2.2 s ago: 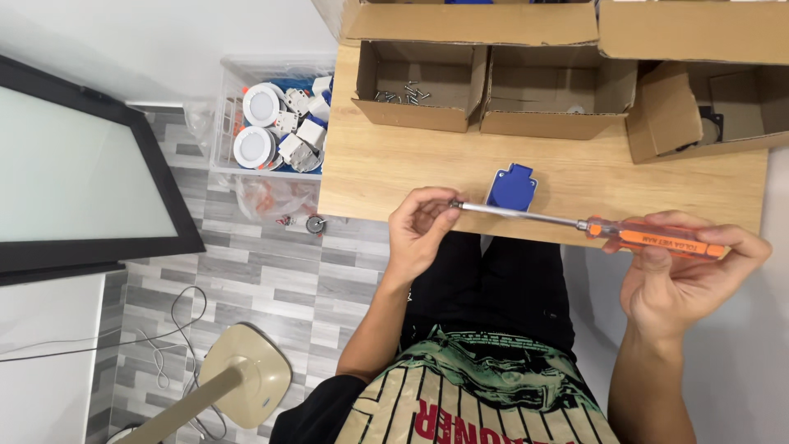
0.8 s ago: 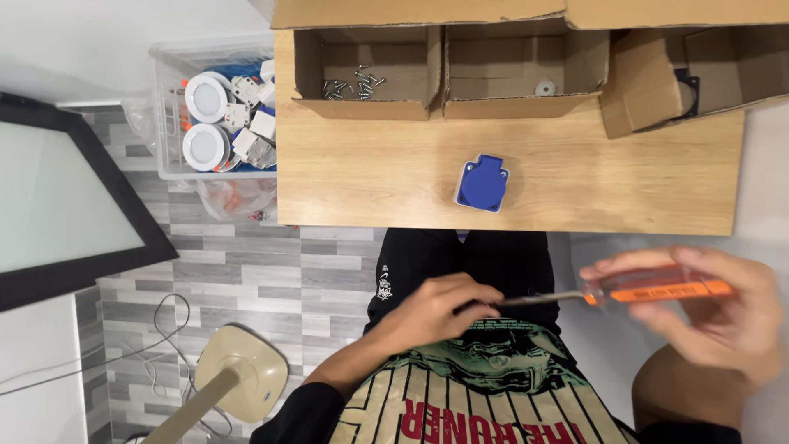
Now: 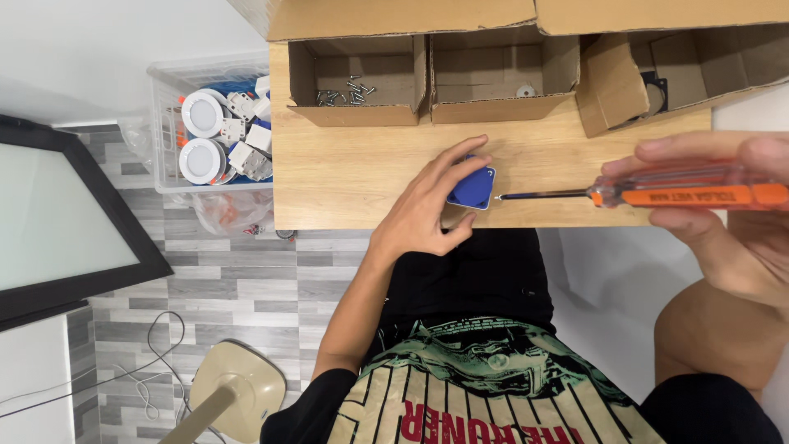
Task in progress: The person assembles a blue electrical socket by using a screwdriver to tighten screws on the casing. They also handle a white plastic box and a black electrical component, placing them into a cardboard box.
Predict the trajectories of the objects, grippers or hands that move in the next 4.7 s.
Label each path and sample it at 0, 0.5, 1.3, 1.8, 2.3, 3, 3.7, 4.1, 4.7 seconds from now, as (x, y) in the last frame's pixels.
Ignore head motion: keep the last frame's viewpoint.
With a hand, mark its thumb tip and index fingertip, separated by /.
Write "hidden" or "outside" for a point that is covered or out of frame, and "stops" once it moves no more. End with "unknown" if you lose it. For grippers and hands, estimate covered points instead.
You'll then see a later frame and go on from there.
orange-handled screwdriver: (619, 195) (600, 192) (583, 194) (580, 187) (572, 189) (572, 193) (567, 209) (564, 199) (567, 200)
right hand: (658, 207)/(641, 152) (634, 212)/(671, 136) (622, 206)/(621, 160) (568, 199)/(603, 160) (525, 233)/(613, 141) (538, 195)/(590, 154) (603, 219)/(570, 161) (532, 212)/(584, 168) (588, 213)/(573, 164)

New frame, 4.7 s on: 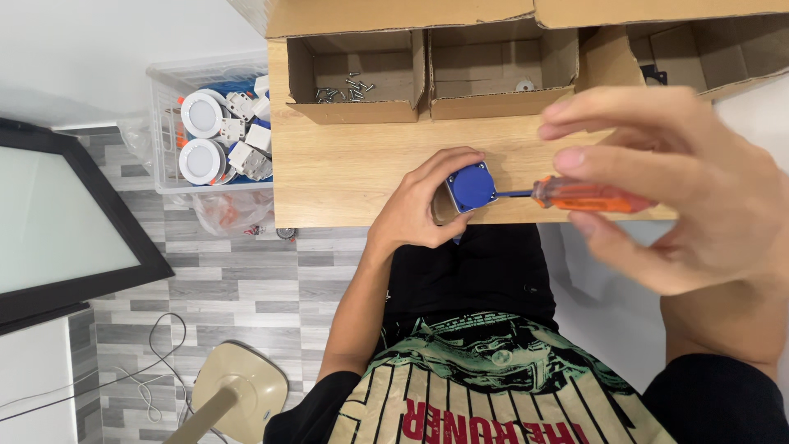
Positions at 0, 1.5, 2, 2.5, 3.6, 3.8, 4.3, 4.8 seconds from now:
orange-handled screwdriver: (562, 192) (554, 205) (549, 214) (553, 202) (551, 214) (550, 210) (551, 208) (541, 213)
right hand: (584, 206)/(567, 156) (516, 229)/(561, 170) (595, 227)/(550, 207) (514, 242)/(560, 178) (582, 226)/(526, 198) (554, 235)/(528, 185) (578, 218)/(538, 178) (556, 188)/(531, 185)

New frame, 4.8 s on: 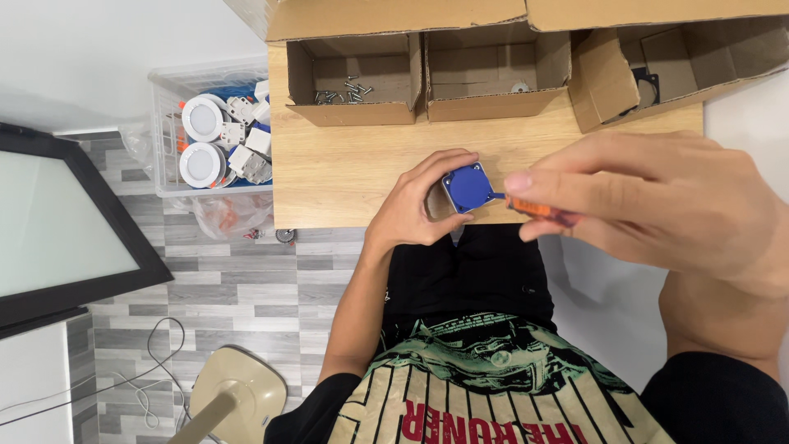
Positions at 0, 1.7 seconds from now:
orange-handled screwdriver: (530, 207) (538, 121)
left hand: (473, 215)/(475, 158) (478, 205)/(457, 160)
right hand: (545, 183)/(520, 180) (568, 154)/(553, 110)

